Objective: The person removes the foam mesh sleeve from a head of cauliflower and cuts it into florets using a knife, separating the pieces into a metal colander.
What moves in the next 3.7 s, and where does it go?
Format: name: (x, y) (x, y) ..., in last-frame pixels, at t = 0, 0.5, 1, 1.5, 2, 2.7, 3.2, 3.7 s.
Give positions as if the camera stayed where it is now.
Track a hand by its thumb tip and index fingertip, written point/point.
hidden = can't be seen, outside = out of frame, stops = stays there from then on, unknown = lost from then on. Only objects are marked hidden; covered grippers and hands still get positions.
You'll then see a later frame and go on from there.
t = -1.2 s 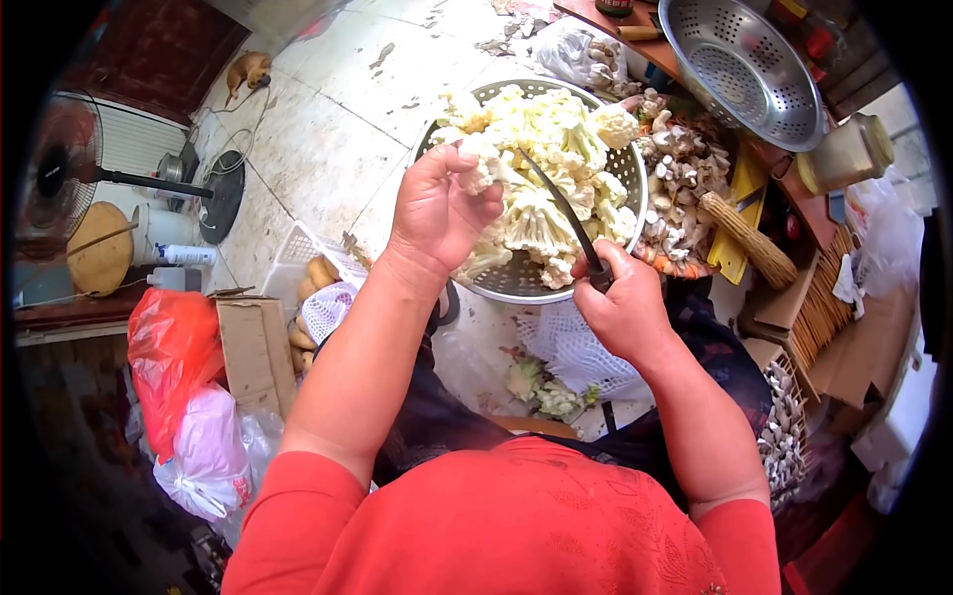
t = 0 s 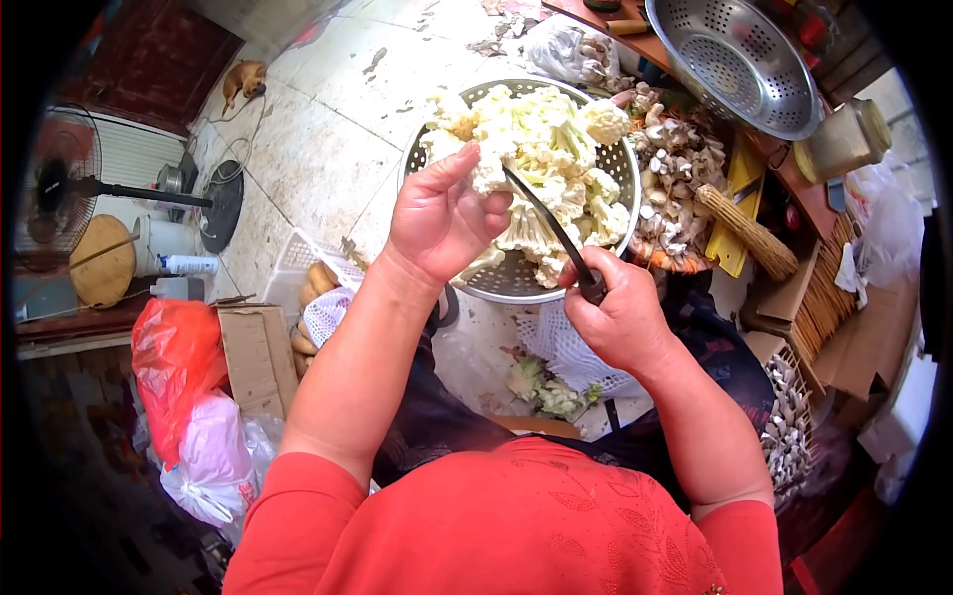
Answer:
black curved knife: (560, 232) (559, 223) (564, 233) (572, 223) (557, 215) (555, 213) (555, 228) (594, 187)
small cauliflower floret: (488, 168) (517, 202) (496, 185) (478, 164) (492, 159) (521, 192) (464, 147) (470, 179)
left hand: (457, 144)/(492, 134) (511, 195)/(508, 166) (494, 179)/(476, 159) (470, 150)/(458, 140) (486, 158)/(483, 147) (515, 188)/(516, 182) (458, 139)/(455, 133) (469, 189)/(455, 170)
right hand: (572, 295)/(569, 280) (578, 288)/(578, 274) (583, 287)/(580, 278) (585, 286)/(585, 278) (565, 282)/(565, 271) (565, 283)/(564, 274) (570, 290)/(570, 281) (591, 266)/(591, 260)

